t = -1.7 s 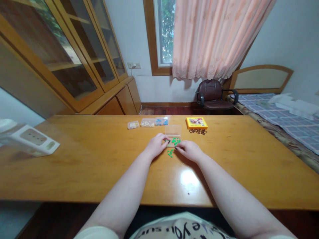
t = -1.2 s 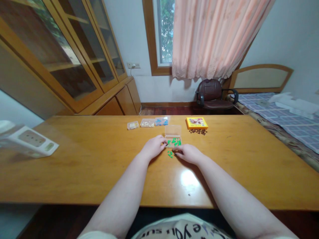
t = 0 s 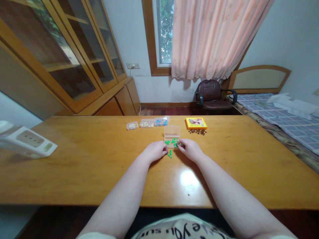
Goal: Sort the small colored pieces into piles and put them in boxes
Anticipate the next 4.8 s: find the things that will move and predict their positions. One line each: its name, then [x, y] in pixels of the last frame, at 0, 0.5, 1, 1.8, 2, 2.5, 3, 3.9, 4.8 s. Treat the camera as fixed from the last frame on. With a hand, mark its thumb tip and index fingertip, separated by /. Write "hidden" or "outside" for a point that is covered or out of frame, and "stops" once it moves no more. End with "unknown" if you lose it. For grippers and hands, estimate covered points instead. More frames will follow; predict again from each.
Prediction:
left hand: [166, 152]/[167, 153] [166, 146]/[167, 146] [167, 154]/[168, 153] [167, 154]/[167, 155] [166, 153]/[167, 155] [165, 141]/[167, 140] [172, 169]/[173, 164] [167, 142]/[168, 141] [168, 153]/[167, 154]
right hand: [178, 147]/[177, 147] [175, 154]/[171, 153] [173, 155]/[170, 155] [175, 149]/[173, 149] [177, 148]/[173, 145] [174, 156]/[170, 156] [176, 156]/[175, 156] [176, 149]/[175, 150] [173, 158]/[171, 159]

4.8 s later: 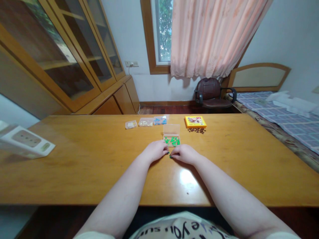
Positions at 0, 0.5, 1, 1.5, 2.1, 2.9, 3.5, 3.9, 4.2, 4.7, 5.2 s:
clear hinged plastic box: [172, 136] [172, 136] [172, 136] [172, 136] [172, 136] [171, 137] [173, 139] [174, 140] [174, 138] [174, 132] [172, 122]
left hand: [167, 152]/[167, 153] [168, 151]/[167, 152] [168, 152]/[168, 152] [169, 152]/[169, 152] [168, 151]/[168, 153] [169, 144]/[161, 124] [169, 145]/[166, 127] [172, 151]/[174, 141] [174, 153]/[174, 140] [172, 143]/[168, 131] [174, 143]/[169, 131]
right hand: [172, 156]/[170, 158] [176, 145]/[175, 145] [172, 155]/[170, 154] [173, 153]/[172, 153] [175, 147]/[174, 148] [180, 139]/[179, 134] [178, 144]/[179, 129] [178, 145]/[175, 142] [177, 147]/[175, 142] [177, 139]/[176, 132] [173, 128]/[174, 121]

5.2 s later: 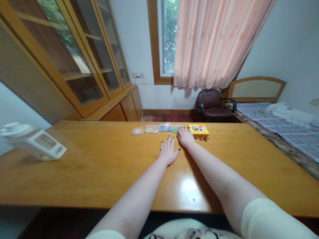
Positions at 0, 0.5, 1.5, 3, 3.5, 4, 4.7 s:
yellow hinged plastic box: [199, 130] [200, 130] [197, 136] [192, 141] [182, 142] [179, 141] [175, 141]
pile of small brown pieces: [201, 139] [201, 139] hidden [191, 150] [185, 153] stops
left hand: [178, 150]/[173, 138] [179, 150]/[173, 139] [178, 150]/[173, 138] [185, 155]/[182, 143] [186, 170]/[182, 154] [174, 151]/[177, 141] [171, 149]/[173, 142]
right hand: [178, 135]/[178, 129] [201, 131]/[198, 128] [192, 142]/[194, 134] [193, 146]/[193, 140] [185, 148]/[184, 141] [185, 155]/[191, 145] [180, 159]/[186, 145]

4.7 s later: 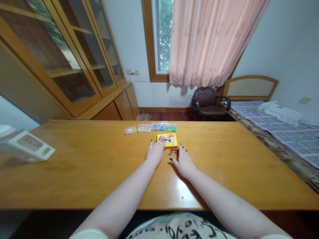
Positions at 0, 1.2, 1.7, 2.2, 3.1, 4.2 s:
left hand: [164, 148]/[166, 141] [161, 146]/[161, 140] [161, 142]/[159, 133] [162, 145]/[162, 137] [163, 149]/[165, 149] [164, 154]/[166, 154]
right hand: [172, 159]/[179, 145] [177, 149]/[176, 140] [181, 141]/[183, 132] [175, 140]/[177, 132] [178, 153]/[178, 155] [179, 155]/[179, 158]

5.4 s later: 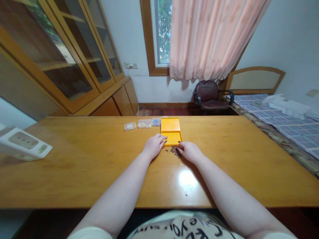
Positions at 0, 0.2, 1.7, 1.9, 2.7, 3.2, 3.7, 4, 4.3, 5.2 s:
left hand: [165, 142]/[167, 140] [166, 150]/[166, 149] [165, 142]/[166, 141] [168, 149]/[171, 147] [166, 149]/[168, 149] [166, 150]/[169, 150] [166, 149]/[166, 150] [164, 151]/[165, 151] [165, 149]/[164, 150] [166, 143]/[168, 143]

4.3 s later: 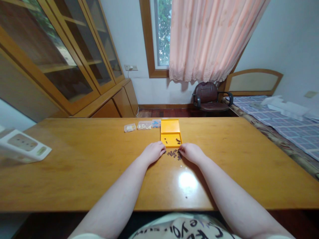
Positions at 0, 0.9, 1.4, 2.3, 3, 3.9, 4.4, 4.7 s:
left hand: [165, 151]/[164, 152] [166, 145]/[168, 144] [167, 154]/[168, 153] [167, 148]/[168, 147] [168, 153]/[168, 154] [171, 155]/[173, 152] [170, 155]/[171, 154] [170, 154]/[170, 154]
right hand: [180, 151]/[180, 152] [181, 150]/[179, 151] [181, 149]/[182, 150] [180, 150]/[180, 152] [189, 146]/[189, 147] [185, 141]/[184, 138] [190, 149]/[188, 149] [188, 148]/[187, 149]

